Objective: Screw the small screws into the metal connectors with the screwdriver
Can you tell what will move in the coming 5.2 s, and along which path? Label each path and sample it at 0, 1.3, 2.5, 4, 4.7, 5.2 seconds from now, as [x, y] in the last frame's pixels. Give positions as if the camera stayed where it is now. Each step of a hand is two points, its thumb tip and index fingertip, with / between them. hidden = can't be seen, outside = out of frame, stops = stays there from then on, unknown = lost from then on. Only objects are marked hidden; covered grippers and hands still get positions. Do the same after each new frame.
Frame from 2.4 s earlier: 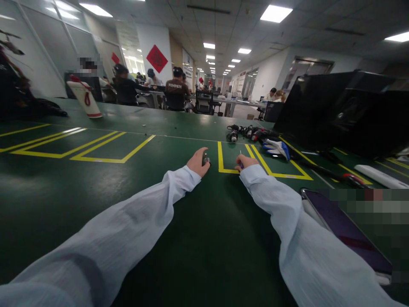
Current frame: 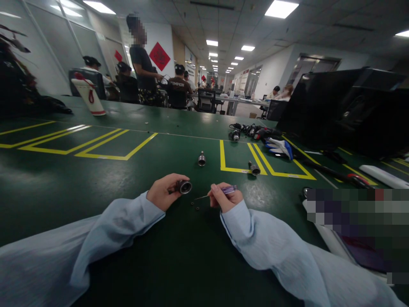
purple-handled screwdriver: [219, 193] [216, 195] [208, 198] [203, 203] [214, 200] [214, 198]
left hand: [184, 192]/[188, 181] [184, 189]/[183, 175] [186, 191]/[187, 175] [187, 193]/[189, 179] stops
right hand: [211, 184]/[209, 196] [210, 190]/[211, 197] [201, 198]/[197, 200] [196, 204]/[192, 206] [204, 196]/[205, 205] [201, 194]/[204, 203]

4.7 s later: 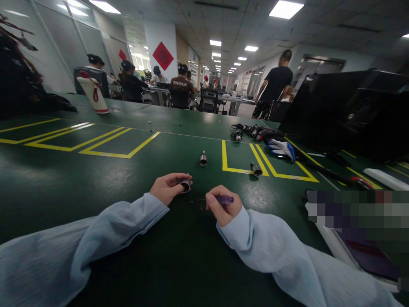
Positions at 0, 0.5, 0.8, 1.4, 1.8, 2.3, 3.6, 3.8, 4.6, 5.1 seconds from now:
purple-handled screwdriver: [217, 200] [217, 197] [216, 201] [208, 203] [207, 207] [222, 200] [221, 192] [222, 191] [212, 199] [210, 201]
right hand: [208, 195]/[208, 204] [204, 193]/[207, 203] [205, 197]/[206, 206] [200, 203]/[197, 205] [198, 207]/[196, 207] [210, 194]/[211, 205] [214, 182]/[216, 196] [219, 185]/[217, 193] [204, 199]/[201, 200] [203, 202]/[199, 202]

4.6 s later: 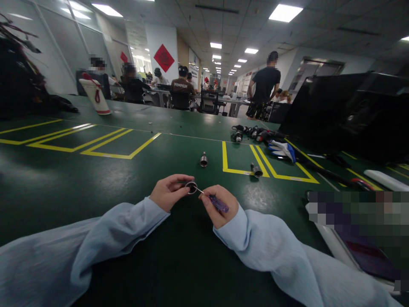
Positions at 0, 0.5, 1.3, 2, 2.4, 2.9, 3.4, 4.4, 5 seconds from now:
purple-handled screwdriver: [213, 200] [211, 202] [207, 207] [209, 206] [214, 177] [199, 151] [187, 151] [231, 199] [226, 213]
cylindrical metal connector: [190, 188] [190, 189] [189, 189] [183, 181] [163, 153] [165, 152] [165, 153] [182, 159] [182, 159]
cylindrical metal connector: [204, 160] [204, 160] [204, 160] [204, 160] [204, 160] [193, 157] [182, 155] [187, 191] [198, 201]
left hand: [192, 190]/[193, 180] [193, 189]/[194, 181] [192, 188]/[192, 183] [185, 178]/[185, 173] [168, 155]/[165, 144] [170, 155]/[168, 147] [169, 156]/[169, 149] [195, 198]/[191, 188] [207, 205]/[200, 203]
right hand: [204, 200]/[201, 200] [204, 202]/[199, 203] [200, 207]/[197, 207] [201, 208]/[196, 208] [208, 176]/[204, 177] [193, 162]/[194, 155] [176, 153]/[180, 150] [241, 184]/[239, 201] [216, 209]/[214, 217]

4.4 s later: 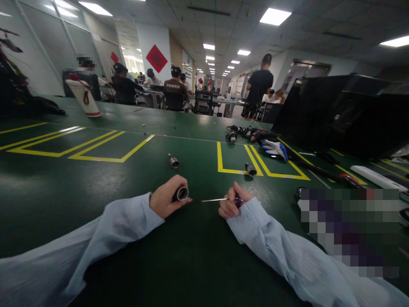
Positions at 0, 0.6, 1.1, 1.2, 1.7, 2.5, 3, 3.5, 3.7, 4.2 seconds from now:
purple-handled screwdriver: [225, 200] [220, 214] [223, 210] [221, 212] [222, 207] [222, 210] [222, 204] stops
cylindrical metal connector: [181, 194] [193, 203] stops
left hand: [190, 200]/[186, 190] [202, 207]/[195, 205] stops
right hand: [234, 184]/[233, 201] [211, 210]/[208, 219] [216, 204]/[209, 214] [212, 208]/[208, 216] [216, 201]/[209, 206] [213, 207]/[207, 208] [215, 199]/[209, 204] stops

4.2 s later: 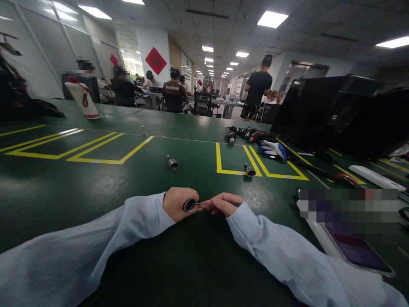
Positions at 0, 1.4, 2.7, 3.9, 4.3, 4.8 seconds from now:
purple-handled screwdriver: [217, 204] [215, 209] [215, 208] [211, 229] [213, 214] [213, 217]
left hand: [201, 207]/[193, 208] [200, 206]/[191, 206] [196, 199]/[190, 201] [198, 200]/[191, 205] [197, 197]/[190, 200] [198, 198]/[190, 201]
right hand: [212, 200]/[207, 205] [207, 208]/[200, 207] [208, 203]/[202, 203] [198, 228]/[194, 229] [202, 217]/[198, 218] [202, 219]/[198, 222]

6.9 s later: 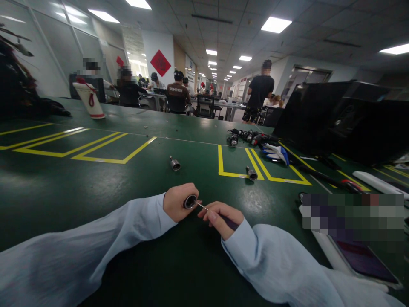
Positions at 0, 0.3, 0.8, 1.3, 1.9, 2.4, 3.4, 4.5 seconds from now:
purple-handled screwdriver: [218, 216] [217, 219] [220, 220] [218, 225] [223, 219] [222, 216] [224, 206] [234, 158]
cylindrical metal connector: [190, 201] [190, 203] [191, 205] [190, 212] [190, 210] [188, 209] [183, 198] [174, 165]
left hand: [200, 201]/[194, 203] [200, 202]/[194, 203] [203, 213]/[199, 207] [199, 219]/[195, 216] [199, 217]/[196, 214] [198, 214]/[195, 213] [194, 199]/[191, 203] [183, 164]/[180, 154]
right hand: [209, 215]/[204, 222] [206, 219]/[202, 226] [213, 216]/[206, 224] [207, 215]/[203, 227] [214, 207]/[205, 220] [216, 207]/[206, 217] [221, 204]/[213, 209] [233, 159]/[234, 156]

